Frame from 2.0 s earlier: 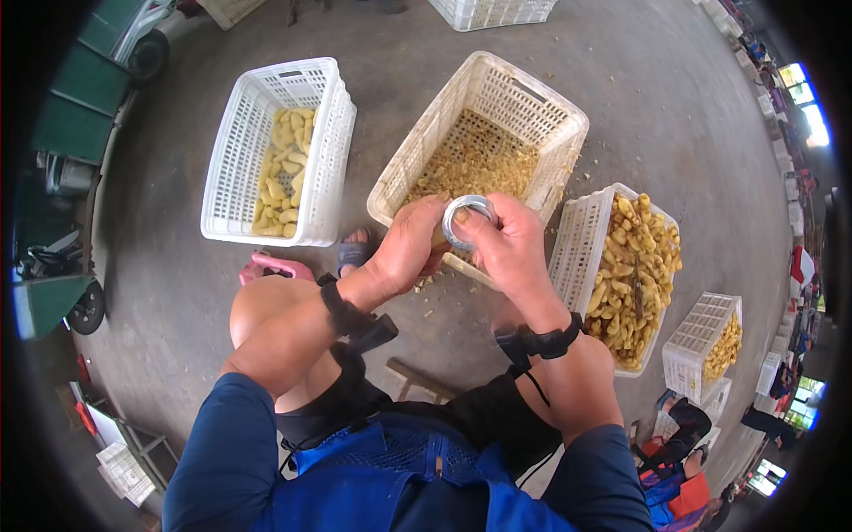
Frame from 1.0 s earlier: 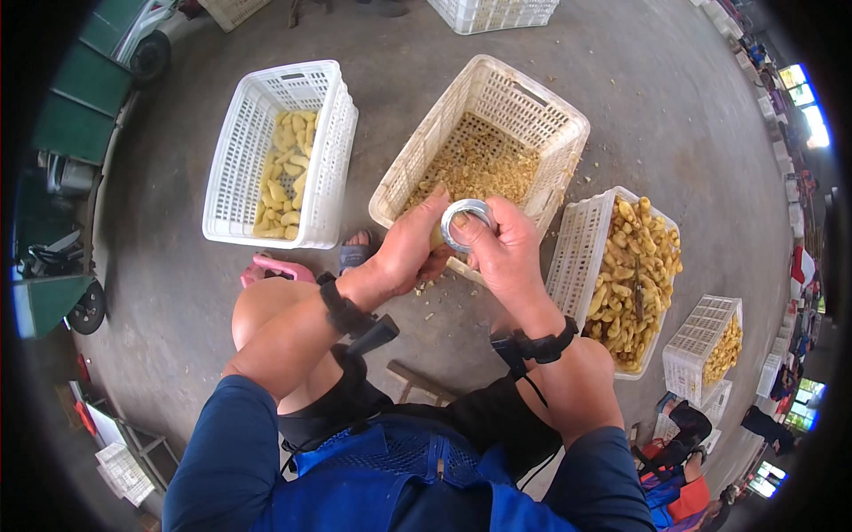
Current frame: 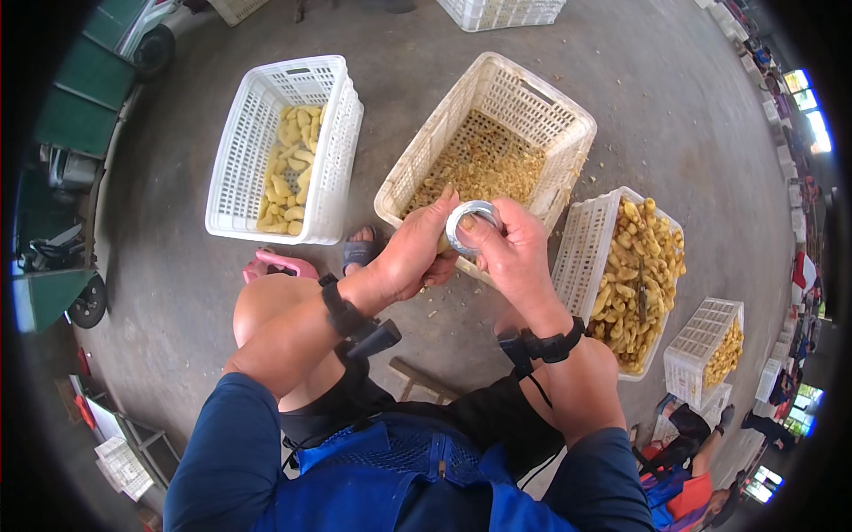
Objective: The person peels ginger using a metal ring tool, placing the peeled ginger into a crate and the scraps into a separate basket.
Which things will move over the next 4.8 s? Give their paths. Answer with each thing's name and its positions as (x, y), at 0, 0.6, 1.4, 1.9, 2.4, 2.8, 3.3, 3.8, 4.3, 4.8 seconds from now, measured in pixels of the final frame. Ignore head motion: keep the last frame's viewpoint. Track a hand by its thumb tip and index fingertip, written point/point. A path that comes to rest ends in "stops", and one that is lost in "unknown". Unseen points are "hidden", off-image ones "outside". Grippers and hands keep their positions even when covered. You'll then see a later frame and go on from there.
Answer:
silver metal ring peeler: (474, 227) (495, 216) (486, 224) (486, 228) (488, 220) (489, 222) (486, 226) (508, 206) (476, 224) (500, 207)
left hand: (446, 190)/(462, 234) (447, 199)/(460, 237) (449, 202)/(457, 241) (448, 205)/(456, 246) (449, 200)/(466, 251) (453, 193)/(461, 246) (450, 212)/(461, 247) (444, 205)/(457, 241) stops
right hand: (464, 220)/(477, 235) (489, 209)/(495, 220) (476, 217)/(481, 226) (479, 219)/(482, 231) (484, 209)/(482, 217) (487, 209)/(483, 217) (479, 216)/(484, 229) (503, 197)/(502, 204) (471, 214)/(470, 226) (499, 198)/(500, 208)

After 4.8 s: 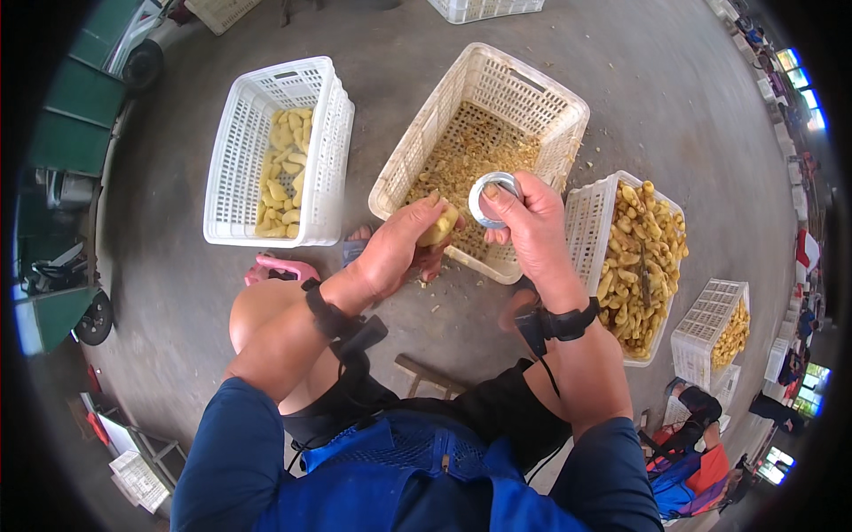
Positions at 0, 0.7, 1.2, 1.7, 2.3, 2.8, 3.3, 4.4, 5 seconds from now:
silver metal ring peeler: (495, 199) (502, 200) (492, 202) (469, 210) (452, 215) (474, 211) (468, 211) (481, 218) (468, 210)
left hand: (437, 199)/(456, 231) (437, 211)/(453, 242) (440, 199)/(448, 235) (437, 193)/(441, 228) (433, 194)/(430, 227) (434, 193)/(432, 229) (438, 195)/(443, 227) (445, 188)/(455, 223) (445, 190)/(445, 218)
right hand: (494, 190)/(496, 201) (485, 192)/(488, 203) (486, 189)/(488, 202) (458, 207)/(474, 220) (456, 213)/(469, 221) (460, 208)/(477, 217) (463, 212)/(478, 217) (471, 208)/(485, 228) (466, 212)/(476, 217)

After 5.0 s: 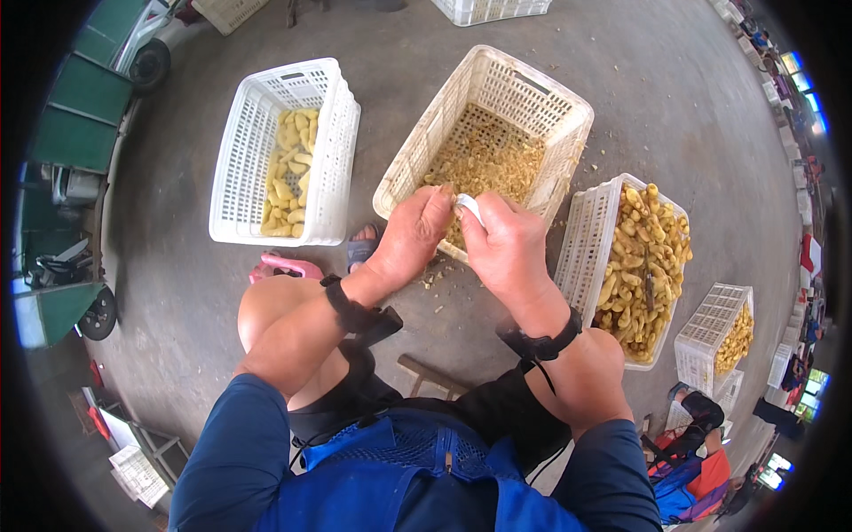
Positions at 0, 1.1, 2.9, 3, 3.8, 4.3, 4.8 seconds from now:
silver metal ring peeler: (469, 209) (517, 198) (493, 206) (492, 207) (500, 206) (484, 215) (478, 222)
yellow piece of ginger: hidden (447, 221) (448, 223) (447, 225) (448, 231) (444, 228) (446, 239)
left hand: (446, 189)/(446, 217) (443, 188)/(450, 220) (450, 195)/(455, 236) (450, 195)/(455, 236) (443, 199)/(455, 234) (444, 192)/(453, 228) (443, 203)/(449, 239)
right hand: (466, 211)/(476, 216) (503, 191)/(512, 194) (485, 195)/(493, 213) (484, 197)/(492, 214) (488, 198)/(502, 212) (474, 205)/(486, 223) (475, 208)/(489, 216)

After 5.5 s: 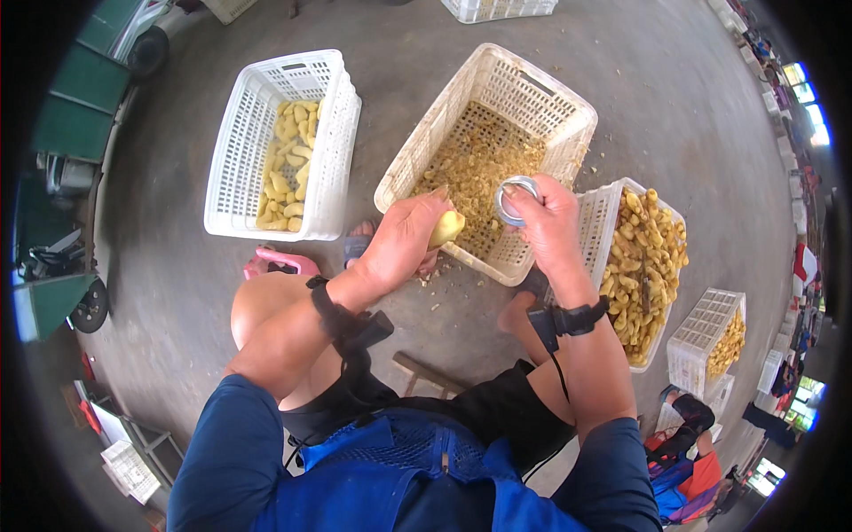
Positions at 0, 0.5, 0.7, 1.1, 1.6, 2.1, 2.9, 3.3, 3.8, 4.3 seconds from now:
silver metal ring peeler: (518, 201) (495, 220) (495, 221) (493, 221) (518, 214) (507, 214) (487, 218) (524, 195) (492, 218) (523, 202)
left hand: (447, 197)/(452, 232) (452, 200)/(461, 228) (454, 200)/(463, 225) (453, 204)/(459, 227) (442, 196)/(447, 221) (439, 190)/(448, 215) (449, 191)/(458, 230) (448, 194)/(454, 236) (447, 190)/(455, 232) (452, 199)/(464, 243)
right hand: (507, 187)/(510, 200) (489, 207)/(483, 214) (491, 206)/(482, 213) (490, 205)/(483, 213) (505, 199)/(512, 210) (496, 203)/(494, 212) (475, 210)/(485, 222) (508, 191)/(517, 201) (485, 207)/(492, 223) (514, 190)/(510, 202)

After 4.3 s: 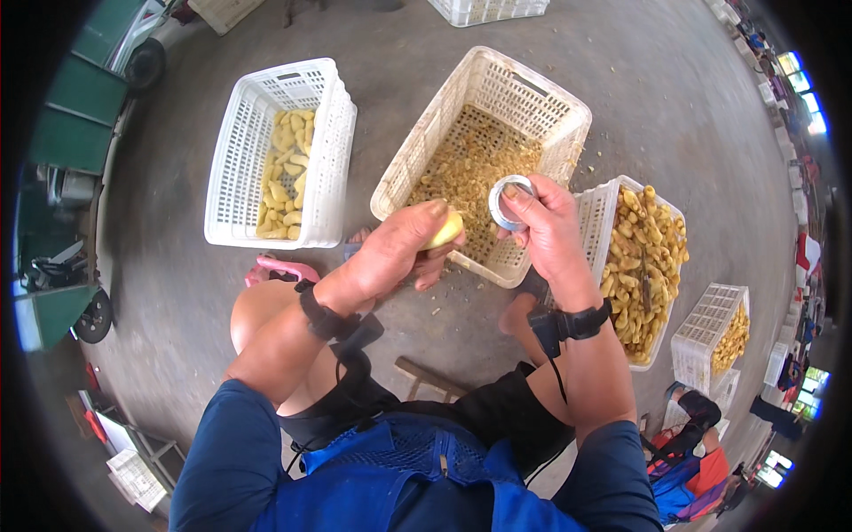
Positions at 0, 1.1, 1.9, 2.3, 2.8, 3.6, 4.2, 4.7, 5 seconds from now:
silver metal ring peeler: (514, 202) (491, 219) (503, 213) (504, 205) (506, 213) (518, 203) (524, 202) (545, 204) (552, 206)
yellow piece of ginger: (445, 229) (453, 236) (447, 217) (457, 225) (463, 222) (422, 185) (447, 190) (461, 191) (484, 198)
left hand: (441, 203)/(456, 246) (469, 258)/(461, 225) (452, 234)/(445, 203) (453, 240)/(461, 210) (449, 238)/(473, 208) (420, 154)/(451, 184) (443, 156)/(469, 185) (461, 155)/(482, 187) (480, 160)/(497, 192)
right hand: (504, 191)/(501, 203) (488, 203)/(492, 216) (492, 198)/(493, 210) (500, 192)/(499, 203) (496, 201)/(497, 213) (507, 196)/(517, 199) (517, 188)/(521, 205) (542, 190)/(538, 203) (549, 193)/(546, 207)

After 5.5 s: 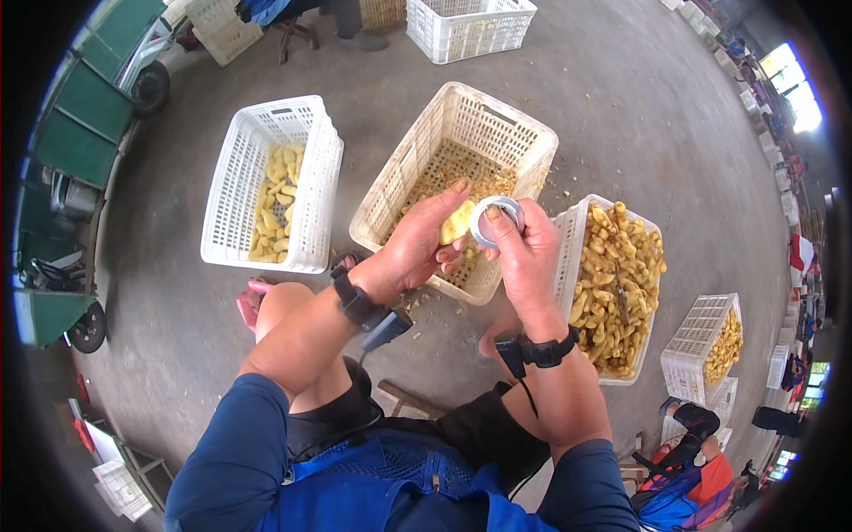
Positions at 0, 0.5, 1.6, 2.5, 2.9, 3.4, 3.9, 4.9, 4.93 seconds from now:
silver metal ring peeler: (497, 222) (470, 233) (507, 220) (488, 210) (466, 224) (473, 221) (473, 221) (461, 232) (460, 231)
yellow piece of ginger: (457, 222) (452, 216) (424, 216) (422, 239) (420, 236) (419, 231) (419, 234) (406, 217) (409, 219)
left hand: (454, 185)/(469, 219) (449, 191)/(465, 216) (420, 185)/(434, 207) (425, 205)/(437, 241) (424, 199)/(434, 238) (418, 193)/(429, 236) (415, 191)/(441, 222) (404, 187)/(422, 221) (405, 186)/(422, 222)
right hand: (489, 211)/(498, 231) (462, 227)/(476, 245) (494, 209)/(492, 215) (479, 202)/(483, 209) (456, 218)/(463, 229) (460, 215)/(470, 227) (462, 214)/(470, 223) (452, 219)/(451, 230) (453, 219)/(452, 229)

